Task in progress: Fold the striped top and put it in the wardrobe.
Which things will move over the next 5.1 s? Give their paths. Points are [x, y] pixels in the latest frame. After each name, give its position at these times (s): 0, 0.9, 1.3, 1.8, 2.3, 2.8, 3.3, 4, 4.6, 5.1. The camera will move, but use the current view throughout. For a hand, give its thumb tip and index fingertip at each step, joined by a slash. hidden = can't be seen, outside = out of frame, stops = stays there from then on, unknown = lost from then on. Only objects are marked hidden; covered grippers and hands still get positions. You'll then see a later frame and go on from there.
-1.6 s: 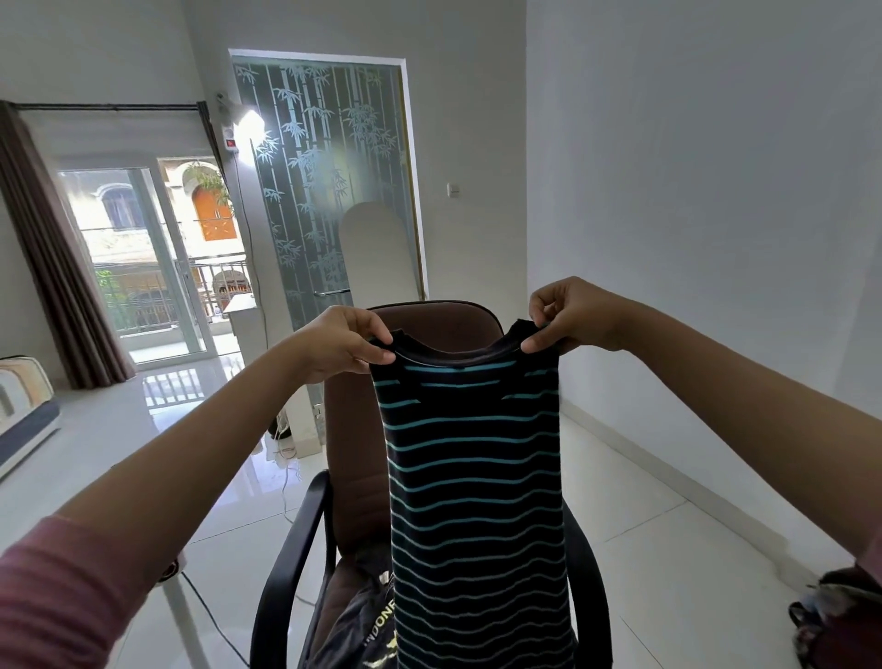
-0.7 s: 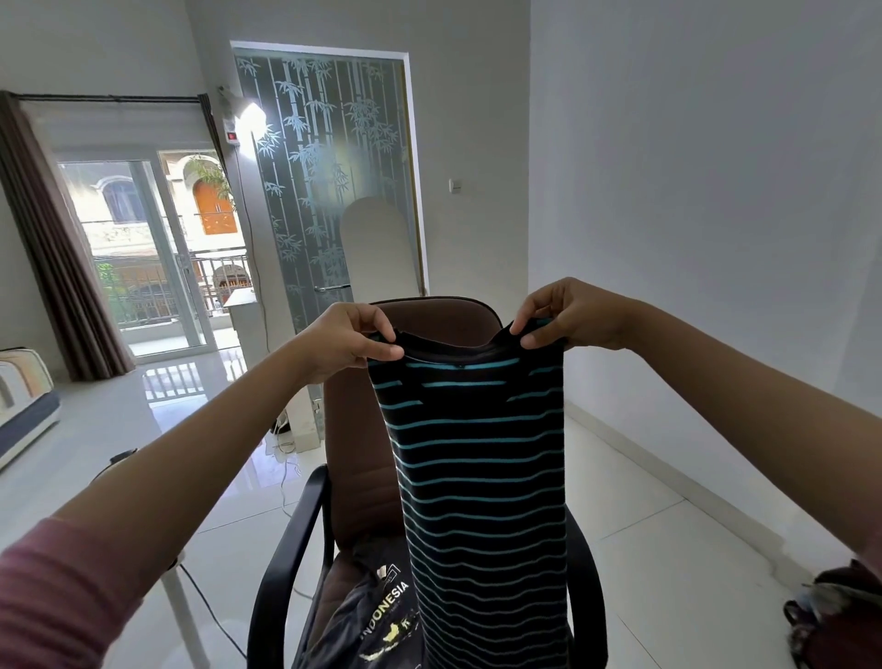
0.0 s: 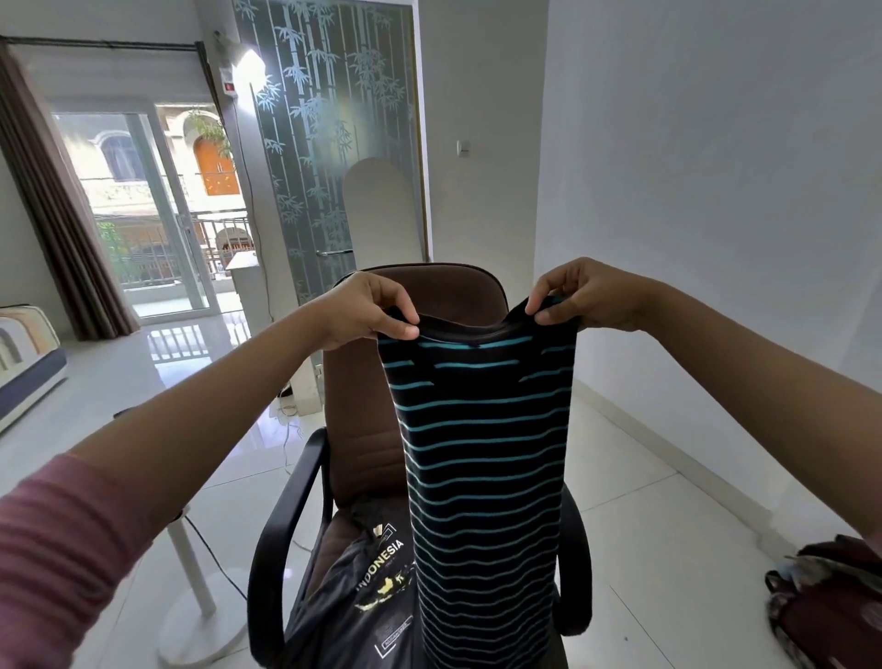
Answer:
black top with teal stripes: [485, 497] [475, 484] [470, 487] [451, 457] [417, 387] [403, 362] [416, 467] outside [424, 633] [433, 635]
left hand: [413, 336]/[416, 324] [409, 327]/[412, 311] [416, 335]/[404, 318] [400, 312]/[403, 301] [382, 284]/[386, 275] [383, 302]/[386, 294] [384, 443]/[391, 428] outside [377, 605]/[395, 578] [387, 567]/[390, 553]
right hand: [540, 323]/[530, 317] [532, 315]/[517, 307] [528, 319]/[517, 312] [496, 305]/[482, 298] [463, 281]/[449, 274] [455, 301]/[442, 294] [472, 432]/[456, 424] outside [482, 599]/[468, 591] [480, 562]/[477, 548]

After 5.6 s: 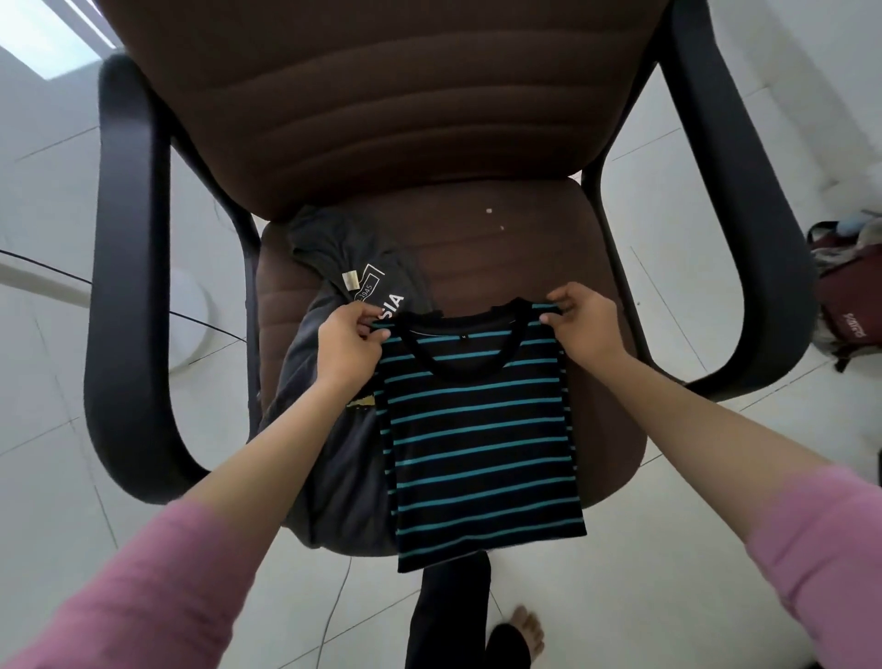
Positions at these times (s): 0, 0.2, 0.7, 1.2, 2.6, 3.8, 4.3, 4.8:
black top with teal stripes: [478, 435] [481, 440] [484, 442] [497, 465] hidden hidden hidden hidden
left hand: [385, 331]/[380, 314] [391, 354]/[371, 330] [402, 380]/[407, 366] [412, 397]/[418, 360] unknown
right hand: [544, 314]/[549, 301] [541, 336]/[568, 306] [535, 367]/[529, 355] [565, 390]/[560, 346] unknown

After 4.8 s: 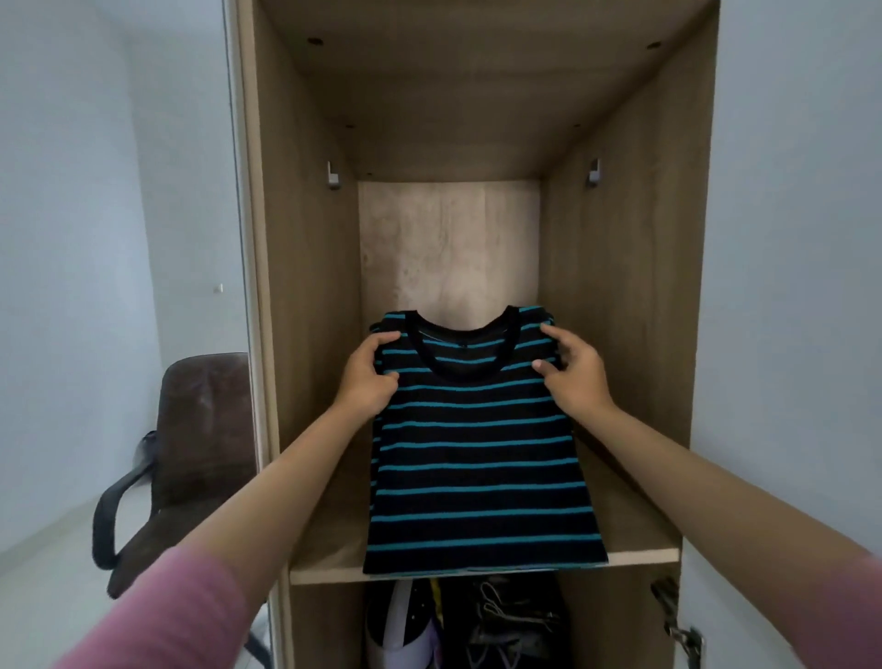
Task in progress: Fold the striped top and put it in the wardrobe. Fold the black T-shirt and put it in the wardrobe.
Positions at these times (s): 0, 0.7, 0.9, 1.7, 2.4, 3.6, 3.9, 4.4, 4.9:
black top with teal stripes: [475, 444] [453, 480] [452, 480] [441, 528] hidden hidden hidden hidden hidden
left hand: [396, 372]/[400, 333] [438, 488]/[413, 471] [438, 492]/[412, 471] outside unknown
right hand: [534, 362]/[540, 324] [475, 501]/[486, 474] [474, 504]/[488, 474] outside unknown

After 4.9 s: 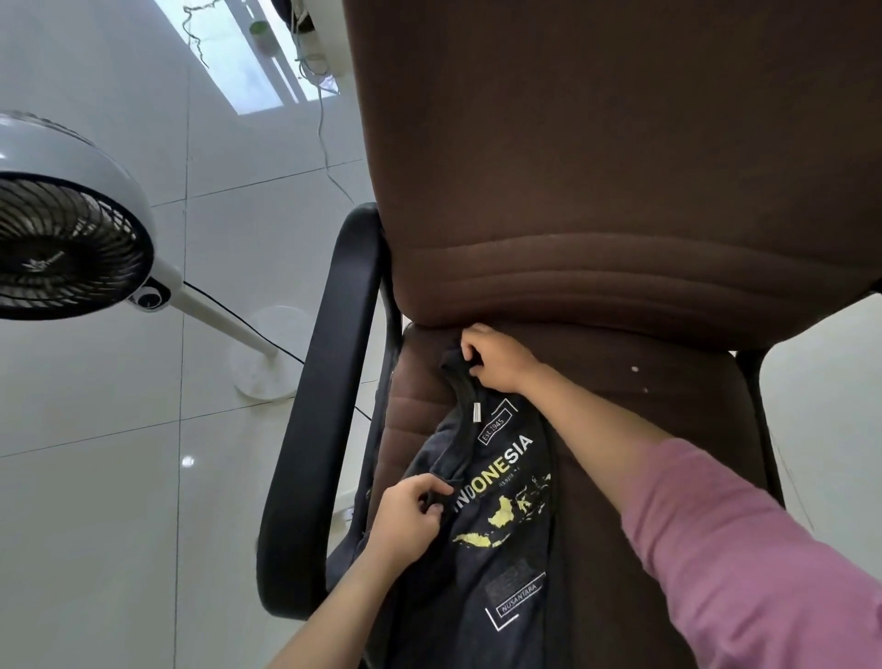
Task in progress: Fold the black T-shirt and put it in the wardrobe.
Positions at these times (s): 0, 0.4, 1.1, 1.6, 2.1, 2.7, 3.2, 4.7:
black Indonesia T-shirt: [480, 531] [479, 546] outside hidden hidden hidden hidden hidden
left hand: [435, 504]/[453, 492] [433, 513]/[446, 499] [393, 510]/[417, 513] unknown
right hand: [476, 374]/[471, 360] [516, 384]/[513, 375] [726, 528]/[713, 523] unknown

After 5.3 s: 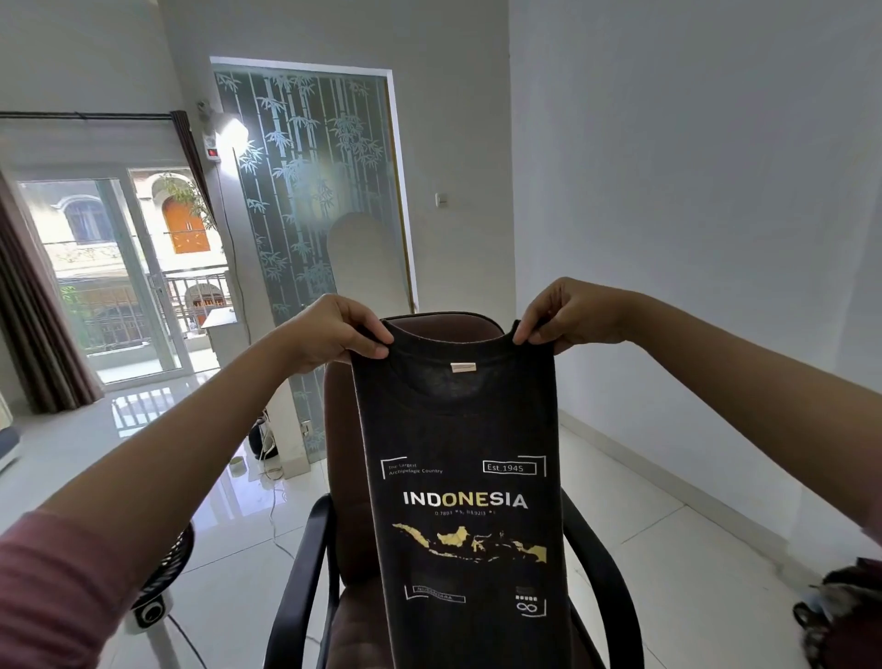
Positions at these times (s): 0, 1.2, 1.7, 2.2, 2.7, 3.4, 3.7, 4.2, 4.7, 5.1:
black Indonesia T-shirt: [466, 517] [479, 527] [489, 529] [482, 525] [447, 487] [402, 433] [411, 515] outside outside outside
left hand: [380, 356]/[390, 343] [400, 366]/[410, 358] [400, 368]/[421, 361] [397, 356]/[419, 346] [373, 354]/[390, 343] [360, 350]/[375, 339] [359, 438]/[381, 426] outside outside [387, 667]/[397, 653]
right hand: [535, 342]/[517, 344] [531, 356]/[516, 360] [523, 347]/[515, 351] [521, 345]/[510, 341] [481, 345]/[467, 338] [450, 345]/[436, 340] [469, 429]/[453, 423] outside outside [493, 657]/[488, 642]

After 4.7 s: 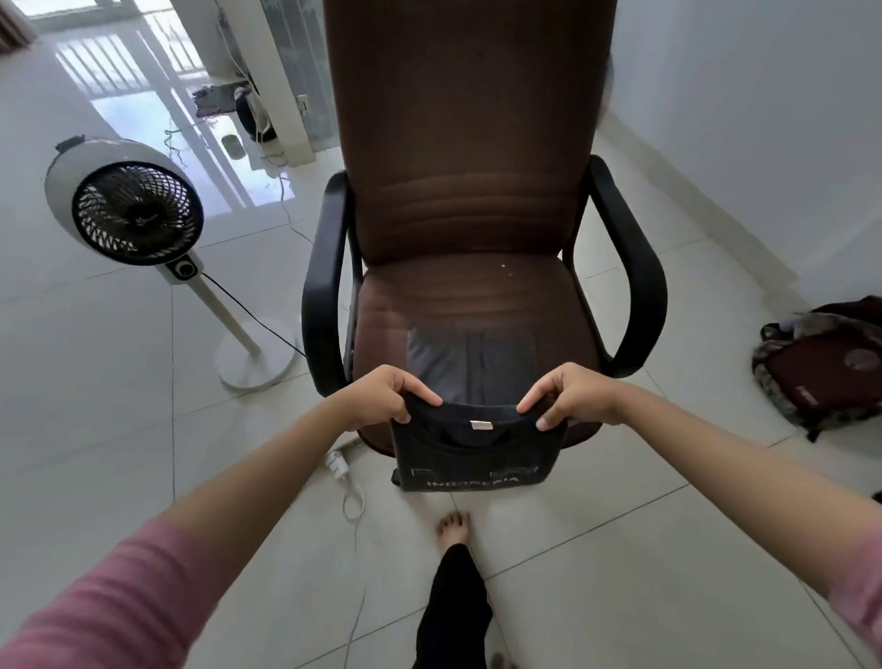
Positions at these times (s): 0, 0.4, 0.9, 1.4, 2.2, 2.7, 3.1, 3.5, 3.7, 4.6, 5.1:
black Indonesia T-shirt: [474, 421] [470, 389] [471, 396] [470, 392] [474, 392] [562, 374] outside outside hidden hidden hidden
left hand: [401, 419]/[436, 406] [415, 332]/[424, 323] [415, 332]/[414, 324] [423, 356]/[405, 348] [423, 361]/[428, 346] [490, 329]/[502, 308] [795, 181]/outside unknown
right hand: [540, 427]/[522, 415] [514, 335]/[511, 324] [514, 333]/[523, 325] [517, 353]/[543, 340] [514, 359]/[518, 334] [641, 383]/[667, 338] outside unknown

